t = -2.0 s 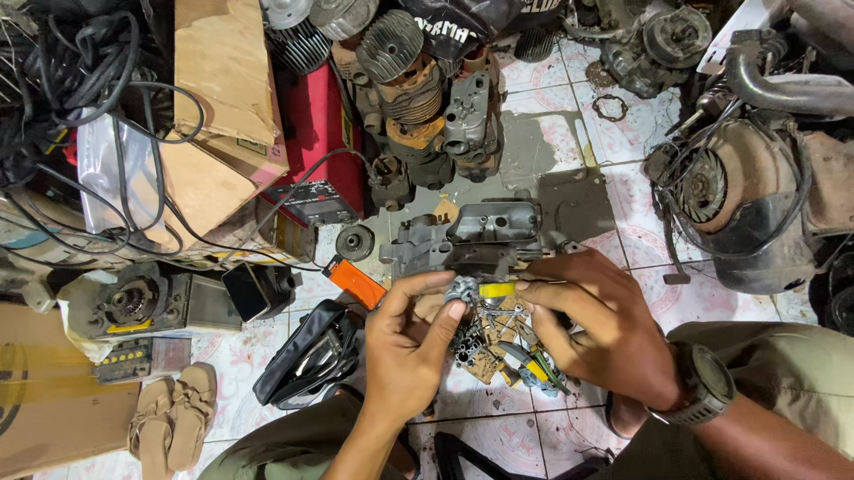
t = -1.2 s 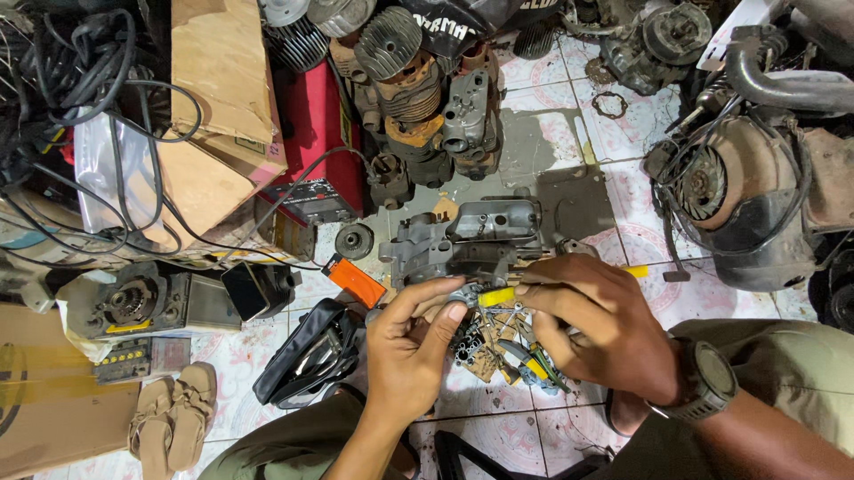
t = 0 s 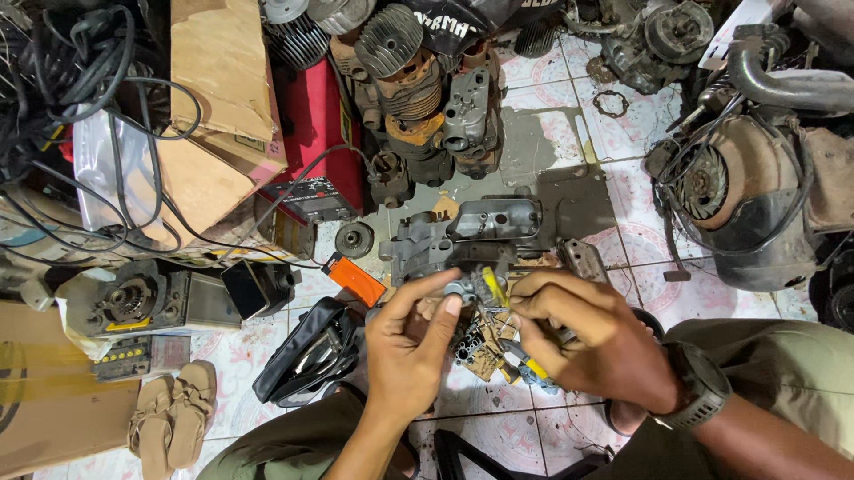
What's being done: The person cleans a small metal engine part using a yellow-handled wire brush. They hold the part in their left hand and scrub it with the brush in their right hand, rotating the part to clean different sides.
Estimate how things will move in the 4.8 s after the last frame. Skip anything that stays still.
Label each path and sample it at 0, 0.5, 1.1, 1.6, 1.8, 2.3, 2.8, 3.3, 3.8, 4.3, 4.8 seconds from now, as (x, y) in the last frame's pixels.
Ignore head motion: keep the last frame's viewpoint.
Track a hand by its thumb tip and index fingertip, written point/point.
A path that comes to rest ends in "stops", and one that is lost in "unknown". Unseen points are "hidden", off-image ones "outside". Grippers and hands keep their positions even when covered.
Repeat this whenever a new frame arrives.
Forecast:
yellow-handled wire brush: (502, 296) (499, 301) (496, 302) (499, 303) (503, 299) (523, 281) (499, 305) (501, 309) (503, 305) (508, 292) (503, 295)
left hand: (456, 302)/(455, 276) (454, 302)/(454, 276) (454, 303)/(453, 277) (457, 305)/(459, 279) (466, 309)/(469, 285) (461, 306)/(465, 281) (458, 306)/(464, 289) (454, 309)/(456, 290) (455, 316)/(438, 284) (460, 319)/(437, 284) (468, 318)/(441, 299)
right hand: (520, 328)/(522, 317) (506, 332)/(512, 325) (504, 334)/(507, 329) (504, 335)/(511, 332) (508, 331)/(515, 328) (527, 318)/(539, 302) (509, 338)/(517, 332) (511, 339)/(520, 339) (518, 331)/(514, 323) (526, 326)/(525, 310) (521, 326)/(522, 308)

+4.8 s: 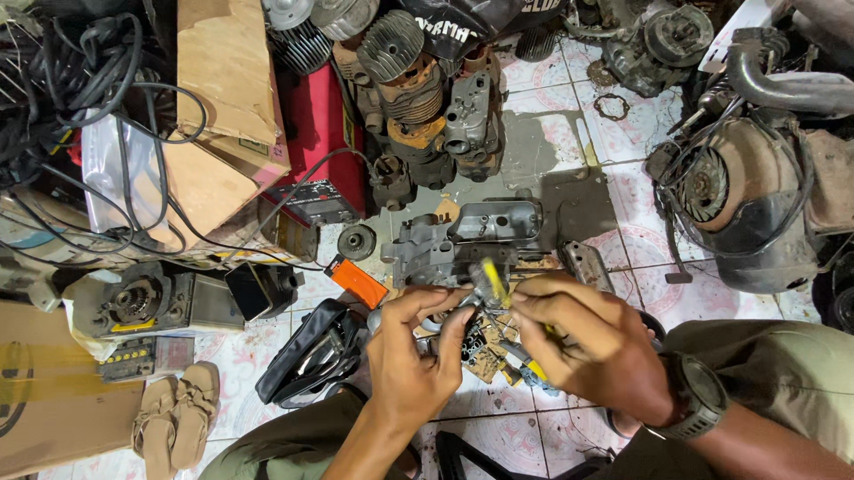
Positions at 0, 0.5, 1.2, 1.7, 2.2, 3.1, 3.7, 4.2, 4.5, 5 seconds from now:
small silver metal engine part: (468, 300) (470, 298) (466, 299) (471, 300) (467, 303) (472, 304) (471, 313) (470, 320) (475, 321) (484, 313)
yellow-handled wire brush: (503, 293) (509, 293) (525, 280) (506, 294) (510, 293) (508, 304) (508, 302) (515, 315) (522, 305) (533, 321)
left hand: (468, 316)/(442, 297) (465, 314)/(443, 300) (461, 314)/(457, 287) (462, 309)/(469, 287) (458, 311)/(465, 291) (459, 311)/(469, 291) (457, 320)/(468, 300) (456, 325)/(468, 309) (455, 325)/(468, 312) (468, 314)/(479, 301)
right hand: (521, 324)/(522, 306) (520, 329)/(530, 318) (524, 290)/(528, 276) (521, 308)/(510, 286) (523, 294)/(518, 278) (524, 308)/(518, 290) (529, 307)/(518, 290) (532, 319)/(526, 306) (539, 315)/(532, 298) (549, 322)/(543, 310)

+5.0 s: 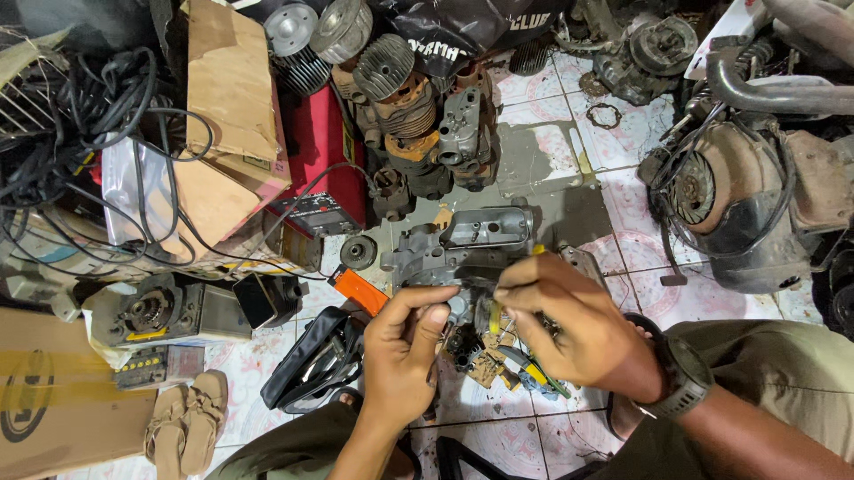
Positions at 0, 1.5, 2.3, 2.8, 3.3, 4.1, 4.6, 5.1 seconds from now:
small silver metal engine part: (456, 307) (460, 282) (456, 280) (457, 281) (455, 281) (453, 280) (457, 279) (464, 282)
yellow-handled wire brush: (496, 311) (500, 282) (495, 289) (491, 288) (492, 285) (512, 257) (502, 275) (500, 279)
left hand: (441, 308)/(452, 296) (448, 291)/(457, 267) (446, 289)/(451, 262) (450, 294)/(451, 266) (448, 293)/(449, 266) (442, 292)/(445, 263) (451, 296)/(453, 259) (466, 304)/(459, 268)
right hand: (511, 312)/(506, 301) (519, 283)/(507, 272) (520, 286)/(510, 289) (518, 287)/(511, 293) (521, 287)/(513, 290) (539, 270)/(526, 257) (525, 288)/(512, 271) (522, 288)/(509, 273)

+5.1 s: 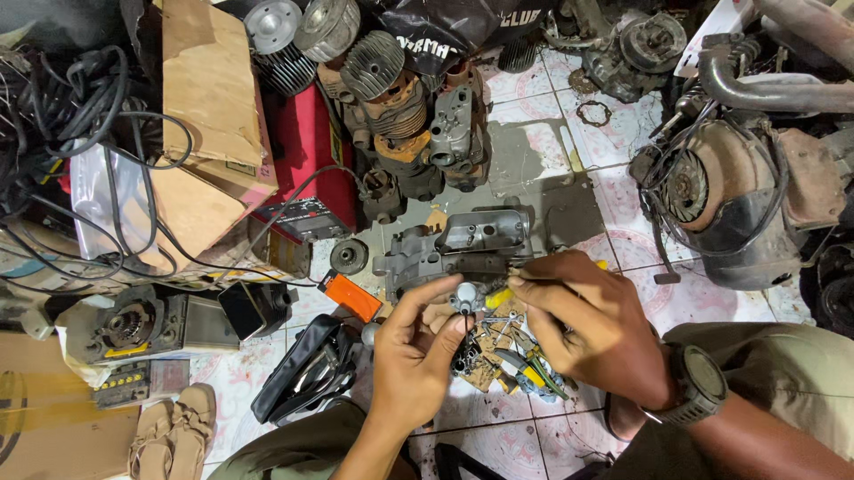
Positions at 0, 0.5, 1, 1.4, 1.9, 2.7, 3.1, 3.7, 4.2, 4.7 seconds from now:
left hand: (469, 321)/(460, 283) (461, 319)/(463, 282) (461, 317)/(462, 279) (461, 321)/(454, 276) (463, 321)/(461, 290) (459, 316)/(449, 294) (450, 314)/(445, 291) (463, 322)/(459, 301) (446, 315)/(442, 295) (462, 323)/(459, 303)
right hand: (528, 304)/(514, 288) (516, 300)/(511, 290) (529, 310)/(517, 298) (533, 300)/(520, 300) (532, 300)/(519, 304) (511, 321)/(509, 307) stops

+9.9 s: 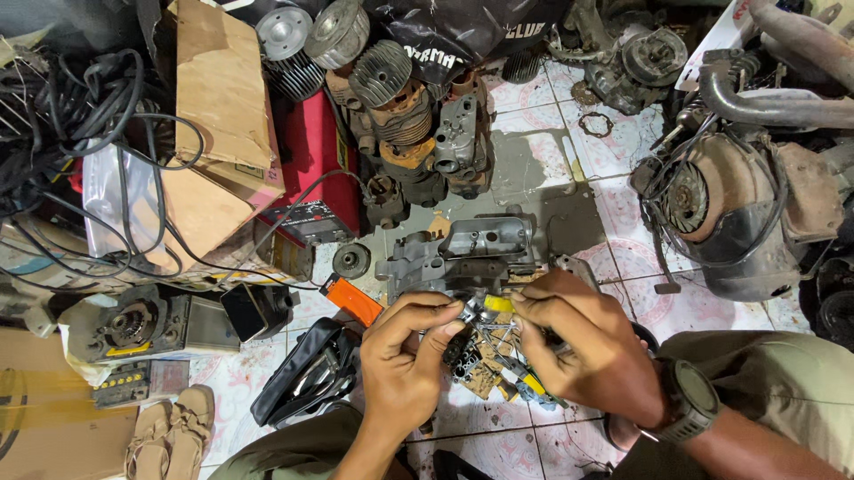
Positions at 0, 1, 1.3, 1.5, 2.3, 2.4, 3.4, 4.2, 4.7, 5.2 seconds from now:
small silver metal engine part: (472, 311) (466, 311) (470, 312) (472, 312) (469, 311) (473, 309) (463, 305) (461, 301) (470, 306) (455, 298)
yellow-handled wire brush: (506, 305) (519, 289) (507, 299) (512, 303) (522, 297) (502, 304) (506, 299) (500, 307) (499, 303) (493, 305)
left hand: (457, 319)/(461, 313) (454, 321)/(455, 311) (459, 322)/(460, 312) (459, 321)/(461, 314) (458, 320)/(458, 310) (460, 320)/(458, 310) (452, 319)/(449, 306) (450, 314)/(446, 298) (461, 319)/(458, 304) (444, 314)/(439, 294)
right hand: (519, 320)/(515, 305) (532, 302)/(528, 284) (523, 314)/(517, 298) (524, 315)/(518, 294) (524, 309)/(520, 290) (516, 317)/(511, 294) (520, 314)/(520, 304) (516, 319)/(513, 310) (511, 322)/(512, 309) (506, 324)/(506, 314)

